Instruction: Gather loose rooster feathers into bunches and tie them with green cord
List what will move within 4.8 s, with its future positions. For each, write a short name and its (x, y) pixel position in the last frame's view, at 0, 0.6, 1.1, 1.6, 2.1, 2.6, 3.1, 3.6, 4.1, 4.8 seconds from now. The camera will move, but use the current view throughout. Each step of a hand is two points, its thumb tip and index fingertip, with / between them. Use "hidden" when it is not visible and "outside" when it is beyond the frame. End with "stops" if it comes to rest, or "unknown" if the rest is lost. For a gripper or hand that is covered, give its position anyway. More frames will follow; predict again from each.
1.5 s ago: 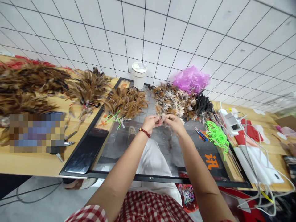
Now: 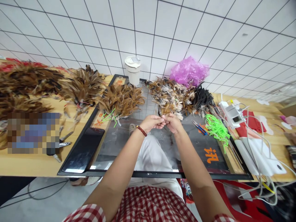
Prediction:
small bunch of brown feathers: (164, 113) (147, 101) (143, 103) (144, 103) (157, 109) (153, 104) (162, 110) (163, 110) (163, 110) (167, 111)
left hand: (166, 120)/(165, 122) (153, 108)/(153, 109) (148, 105)/(148, 108) (150, 107)/(150, 109) (160, 113)/(160, 114) (155, 109)/(156, 112) (160, 113)/(161, 115) (163, 116)/(161, 119) (162, 116)/(163, 117) (166, 120)/(164, 122)
right hand: (162, 116)/(167, 119) (162, 113)/(163, 110) (165, 120)/(165, 120) (159, 112)/(158, 114) (159, 115)/(159, 117) (159, 115)/(158, 116) (163, 114)/(162, 114) (164, 114)/(164, 116) (163, 114)/(163, 117) (164, 118)/(163, 121)

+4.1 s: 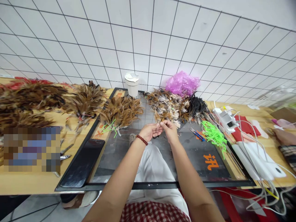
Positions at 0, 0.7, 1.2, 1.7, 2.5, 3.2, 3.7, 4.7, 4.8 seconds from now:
small bunch of brown feathers: (161, 119) (165, 119) (165, 119) (145, 113) (157, 118) (151, 115) (157, 119) (157, 123) (156, 122)
left hand: (161, 124)/(162, 125) (164, 128)/(162, 130) (164, 128)/(163, 130) (150, 117)/(150, 118) (160, 123)/(160, 125) (157, 120)/(156, 121) (160, 127)/(159, 128) (160, 130)/(158, 132) (159, 129)/(157, 131)
right hand: (161, 123)/(162, 125) (163, 126)/(162, 129) (162, 124)/(164, 128) (157, 140)/(159, 136) (166, 122)/(167, 124) (170, 121)/(171, 123) (162, 126)/(162, 128) (163, 126)/(166, 131) (165, 125)/(168, 130)

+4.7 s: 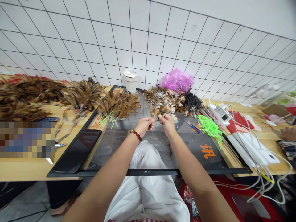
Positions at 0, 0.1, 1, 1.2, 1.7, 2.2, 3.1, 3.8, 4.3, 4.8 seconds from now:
small bunch of brown feathers: (154, 113) (153, 112) (148, 110) (148, 111) (155, 113) (157, 114) (157, 114) (160, 116) (156, 113) (158, 115)
blue thread snips: (193, 127) (193, 127) (192, 125) (191, 127) (173, 121) stops
left hand: (157, 119)/(154, 122) (155, 118)/(154, 121) (152, 114)/(151, 115) (151, 114)/(150, 115) (158, 119)/(158, 120) (160, 119)/(160, 121) (160, 120)/(160, 122) (162, 122)/(162, 126) (158, 119)/(159, 122) (160, 120)/(161, 123)
right hand: (159, 115)/(162, 121) (160, 114)/(164, 120) (192, 123)/(195, 122) (194, 125)/(196, 126) (177, 124)/(175, 123) (174, 124)/(171, 122) stops

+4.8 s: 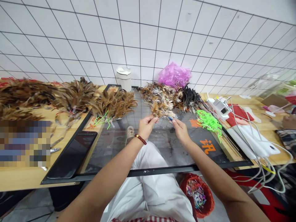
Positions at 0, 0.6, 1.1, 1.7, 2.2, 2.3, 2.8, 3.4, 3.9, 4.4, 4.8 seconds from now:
blue thread snips: (171, 119) (171, 119) (171, 119) (172, 125) (171, 126) (171, 126) (172, 127) (191, 119) stops

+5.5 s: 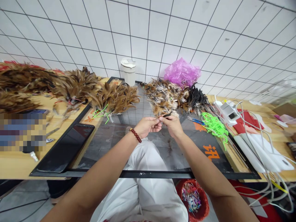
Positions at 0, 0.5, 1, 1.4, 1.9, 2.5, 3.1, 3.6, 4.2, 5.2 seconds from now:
small bunch of brown feathers: (160, 113) (160, 115) (163, 115) (156, 110) (140, 102) (141, 103) (143, 103) (150, 104) (154, 106) (148, 102)
left hand: (162, 120)/(161, 123) (162, 119)/(160, 122) (164, 123)/(167, 127) (160, 117)/(159, 119) (146, 107)/(146, 109) (146, 109)/(146, 109) (147, 109)/(148, 110) (153, 109)/(154, 111) (155, 111)/(156, 112) (150, 106)/(150, 108)
right hand: (159, 118)/(160, 117) (163, 119)/(161, 122) (163, 119)/(163, 120) (173, 108)/(172, 111) (167, 113)/(166, 114) (173, 113)/(171, 110) (170, 117)/(169, 118) (159, 109)/(160, 110) (155, 110)/(156, 109) (157, 117)/(155, 117)

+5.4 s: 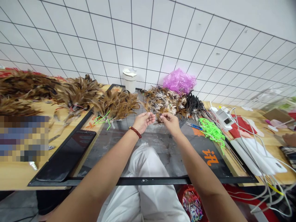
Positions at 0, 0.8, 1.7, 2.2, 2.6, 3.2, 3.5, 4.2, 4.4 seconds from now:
small bunch of brown feathers: (149, 109) (157, 114) (150, 109) stops
left hand: (151, 113)/(152, 114) (158, 119)/(157, 121) (153, 114)/(153, 115) (152, 114)/(153, 115) (153, 114)/(153, 115) (153, 114)/(153, 115) (153, 114)/(153, 115) (154, 114)/(154, 116) (156, 115)/(155, 117)
right hand: (161, 116)/(160, 118) (157, 117)/(159, 118) (165, 124)/(164, 124) (165, 120)/(164, 120) (173, 121)/(170, 120) (169, 117)/(169, 114) (169, 117)/(169, 117) (166, 116)/(167, 116) (166, 114)/(165, 115)

